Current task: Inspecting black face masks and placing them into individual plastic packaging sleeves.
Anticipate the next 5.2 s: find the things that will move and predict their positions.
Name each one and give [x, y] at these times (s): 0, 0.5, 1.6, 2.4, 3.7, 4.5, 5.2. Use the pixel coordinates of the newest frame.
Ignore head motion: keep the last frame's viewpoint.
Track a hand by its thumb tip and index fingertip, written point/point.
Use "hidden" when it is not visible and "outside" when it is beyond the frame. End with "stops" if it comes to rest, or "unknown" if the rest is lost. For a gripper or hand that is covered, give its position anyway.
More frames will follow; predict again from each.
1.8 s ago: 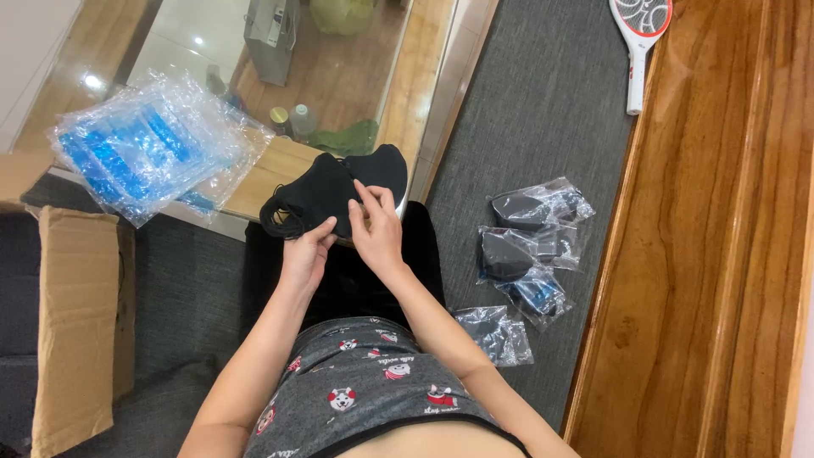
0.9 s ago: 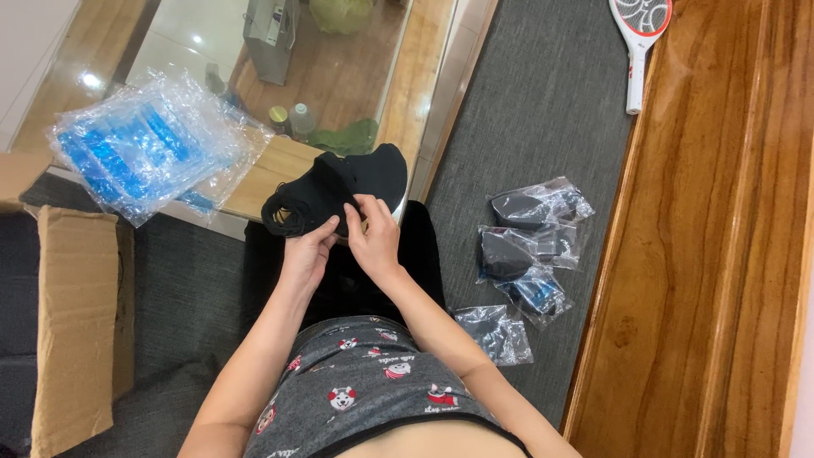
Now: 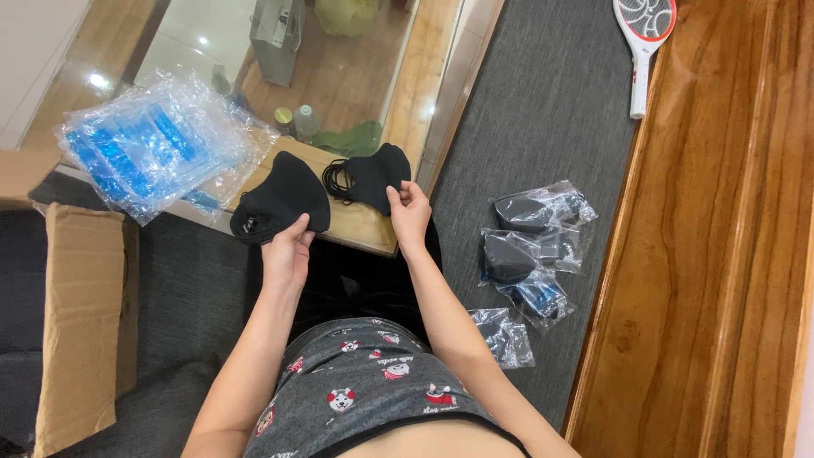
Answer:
stack of black face masks: [285, 201] [293, 201] [312, 202] [318, 201] [308, 199] [290, 200] [292, 202]
black face mask: [287, 198] [297, 199] [315, 198] [322, 197] [323, 202] [374, 179] [373, 179]
left hand: [307, 213]/[286, 198] [317, 216]/[300, 203] [336, 222]/[312, 204] [341, 222]/[318, 203] [334, 223]/[316, 205] [315, 215]/[293, 201] [317, 219]/[299, 205]
right hand: [390, 191]/[394, 186] [388, 192]/[400, 181] [349, 207]/[354, 183] [350, 206]/[360, 179] [356, 201]/[358, 195] [394, 190]/[396, 186] [394, 189]/[397, 183]

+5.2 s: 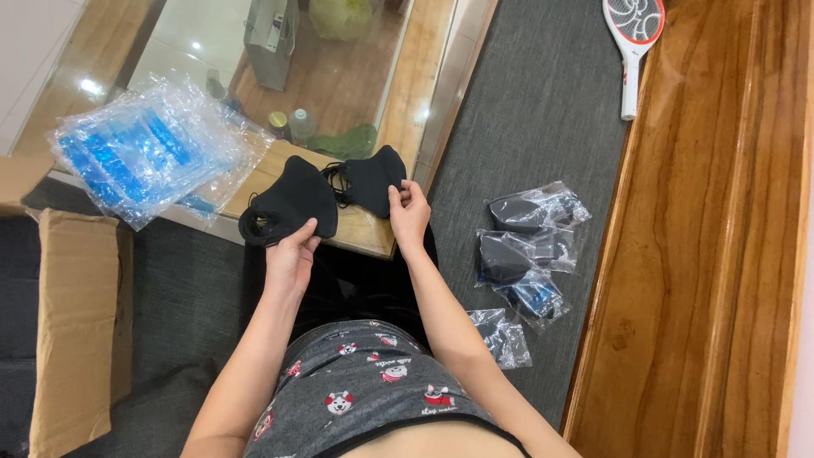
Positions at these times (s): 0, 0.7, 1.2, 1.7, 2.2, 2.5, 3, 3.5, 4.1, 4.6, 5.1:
stack of black face masks: [291, 204] [299, 197] [302, 209] [311, 209] [310, 207] [307, 207] [307, 207] [303, 213] [273, 207] [283, 208] [288, 209]
black face mask: [295, 201] [305, 195] [308, 207] [316, 206] [314, 204] [311, 204] [311, 205] [317, 203] [369, 185] stops
left hand: [317, 220]/[299, 207] [322, 212]/[304, 198] [327, 226]/[307, 209] [335, 229]/[309, 210] [336, 229]/[311, 208] [334, 229]/[310, 209] [333, 229]/[309, 210] [337, 230]/[313, 208] [298, 221]/[276, 210] [310, 222]/[282, 208] [314, 223]/[288, 210]
right hand: [393, 190]/[396, 185] [402, 179]/[405, 174] [394, 191]/[407, 177] [358, 204]/[358, 189] [342, 214]/[351, 185] [343, 215]/[350, 188] [341, 216]/[345, 192] [347, 208]/[350, 205] [388, 192]/[388, 190] [389, 194]/[394, 188] [395, 193]/[400, 189]

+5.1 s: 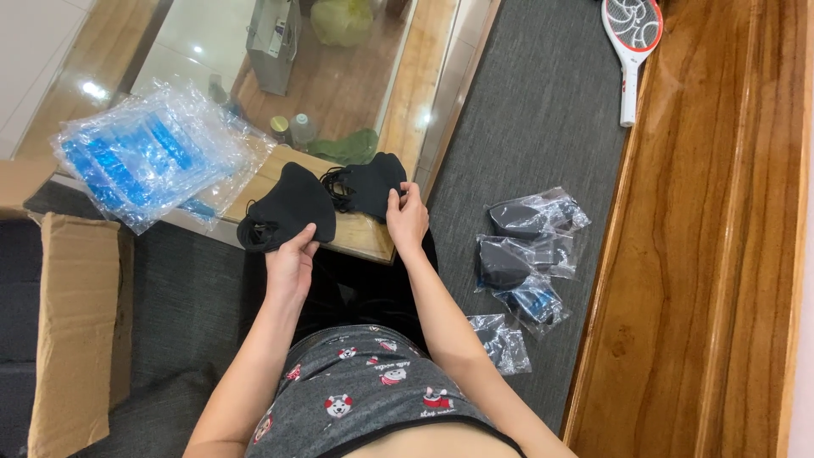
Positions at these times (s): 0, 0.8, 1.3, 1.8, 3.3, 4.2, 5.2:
stack of black face masks: [290, 209] [296, 210] [308, 206] [300, 211] [289, 211] [299, 211] [309, 208]
black face mask: [294, 205] [301, 206] [311, 203] [313, 200] [370, 185] [374, 179] [374, 179]
black face mask: hidden hidden hidden hidden [293, 207] [301, 208] [312, 205]
left hand: [316, 223]/[290, 210] [324, 225]/[295, 211] [334, 227]/[305, 209] [332, 227]/[305, 208] [316, 224]/[292, 212] [326, 227]/[294, 213] [334, 226]/[305, 211]
right hand: [396, 192]/[401, 189] [389, 193]/[404, 180] [345, 205]/[350, 184] [332, 216]/[338, 202] [386, 195]/[402, 177] [383, 195]/[391, 178] [339, 214]/[349, 183]

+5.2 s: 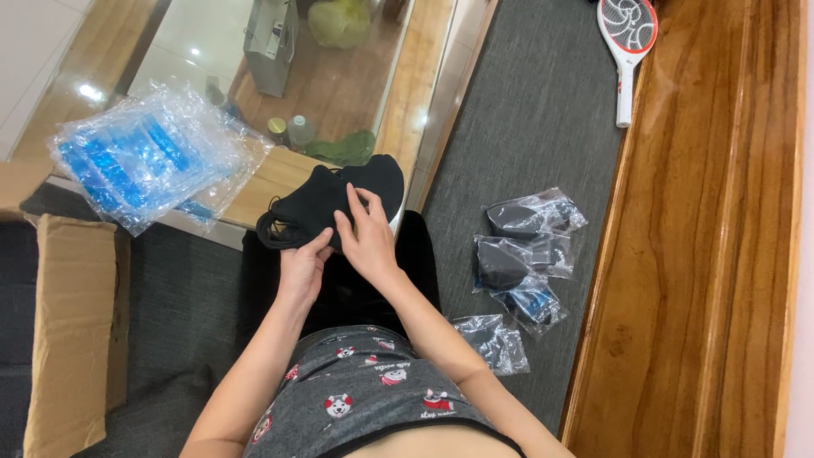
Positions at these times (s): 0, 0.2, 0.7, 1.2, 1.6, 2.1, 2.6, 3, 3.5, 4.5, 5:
stack of black face masks: [308, 210] [305, 210] [302, 215] [270, 212] [281, 214] [292, 213] [299, 213] [319, 214] [307, 215] [270, 213] [285, 214]
black face mask: [312, 206] [309, 206] [312, 205] [363, 188] [362, 187] [369, 180] [369, 180] [369, 180] [369, 180] hidden hidden
black face mask: hidden hidden hidden [272, 208] [283, 209] [294, 209] [301, 209] [321, 210] [312, 210] [361, 185] [363, 186]
left hand: [332, 227]/[304, 212] [332, 227]/[304, 210] [333, 230]/[309, 214] [295, 221]/[271, 214] [307, 224]/[280, 217] [318, 227]/[292, 217] [324, 227]/[303, 213] [340, 234]/[310, 218] [332, 232]/[306, 216] [297, 220]/[269, 212] [311, 225]/[281, 216]
right hand: [338, 215]/[348, 184] [334, 218]/[346, 184] [344, 210]/[344, 206] [380, 197]/[382, 194] [382, 197]/[389, 185] [378, 198]/[385, 183] [379, 196]/[384, 183] [344, 198]/[352, 175] [337, 209]/[341, 184] [384, 196]/[386, 192] [384, 198]/[391, 185]

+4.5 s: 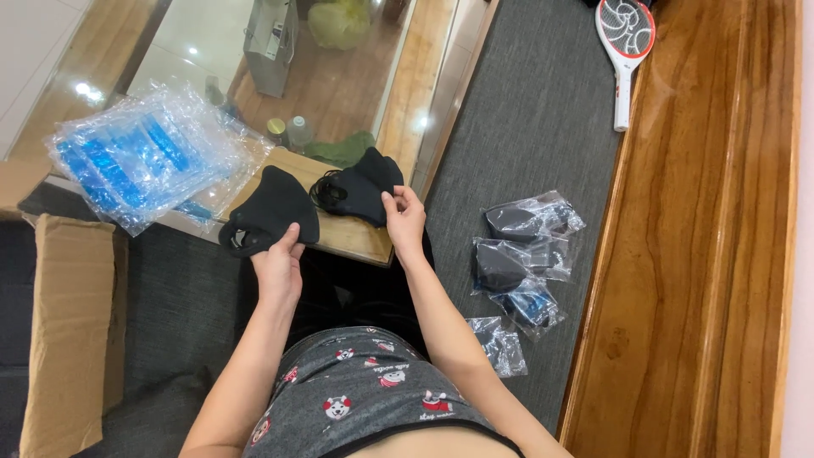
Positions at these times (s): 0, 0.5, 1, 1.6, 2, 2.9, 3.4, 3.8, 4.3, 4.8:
stack of black face masks: [272, 212] [287, 213] [295, 216] [302, 217] [313, 215] [304, 218] [268, 211] [284, 214] [294, 215] [307, 215]
black face mask: [276, 209] [293, 209] [298, 212] [306, 212] [319, 211] [315, 209] [365, 188] [365, 191] [373, 180] [373, 180]
black face mask: hidden hidden hidden hidden hidden hidden [272, 207] [288, 210] [298, 212] [311, 211]
left hand: [299, 219]/[270, 211] [313, 224]/[282, 215] [321, 227]/[283, 219] [327, 230]/[289, 220] [337, 231]/[299, 218] [338, 231]/[310, 212] [291, 218]/[266, 210] [309, 223]/[280, 214] [320, 223]/[283, 215] [332, 230]/[303, 214]
right hand: [386, 196]/[388, 192] [386, 198]/[393, 186] [384, 200]/[389, 185] [384, 199]/[390, 184] [365, 201]/[363, 188] [343, 215]/[343, 212] [385, 193]/[385, 189] [385, 197]/[393, 187] [382, 199]/[391, 184] [364, 200]/[362, 187]

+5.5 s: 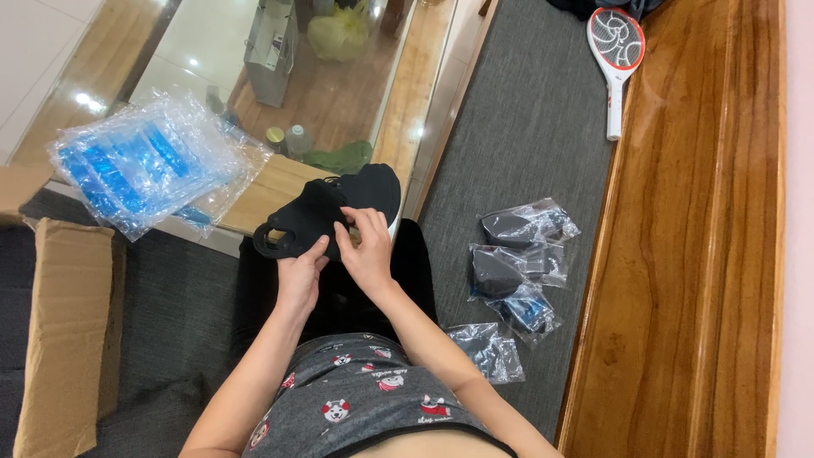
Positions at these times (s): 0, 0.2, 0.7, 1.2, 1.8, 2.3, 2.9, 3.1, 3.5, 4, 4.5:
stack of black face masks: [304, 223] [304, 222] [312, 221] [327, 227] [304, 221] [281, 221] [286, 222] [289, 222] [297, 224] [309, 223] [327, 230]
black face mask: [309, 219] [309, 219] [316, 217] [330, 222] [320, 211] [357, 187] [363, 195] [363, 195] [364, 196] [365, 188] [365, 188]
left hand: [328, 237]/[302, 221] [328, 237]/[301, 223] [334, 238]/[310, 222] [349, 243]/[327, 229] [331, 232]/[313, 223] [305, 229]/[277, 218] [310, 233]/[282, 224] [314, 233]/[285, 224] [322, 237]/[291, 227] [330, 234]/[306, 221] [347, 245]/[318, 229]
right hand: [335, 223]/[339, 208] [334, 225]/[341, 215] [338, 218]/[350, 189] [347, 205]/[351, 187] [339, 228]/[345, 221] [379, 201]/[380, 199] [386, 205]/[390, 199] [385, 207]/[393, 197] [383, 209]/[394, 191] [369, 197]/[371, 185] [344, 208]/[351, 190]

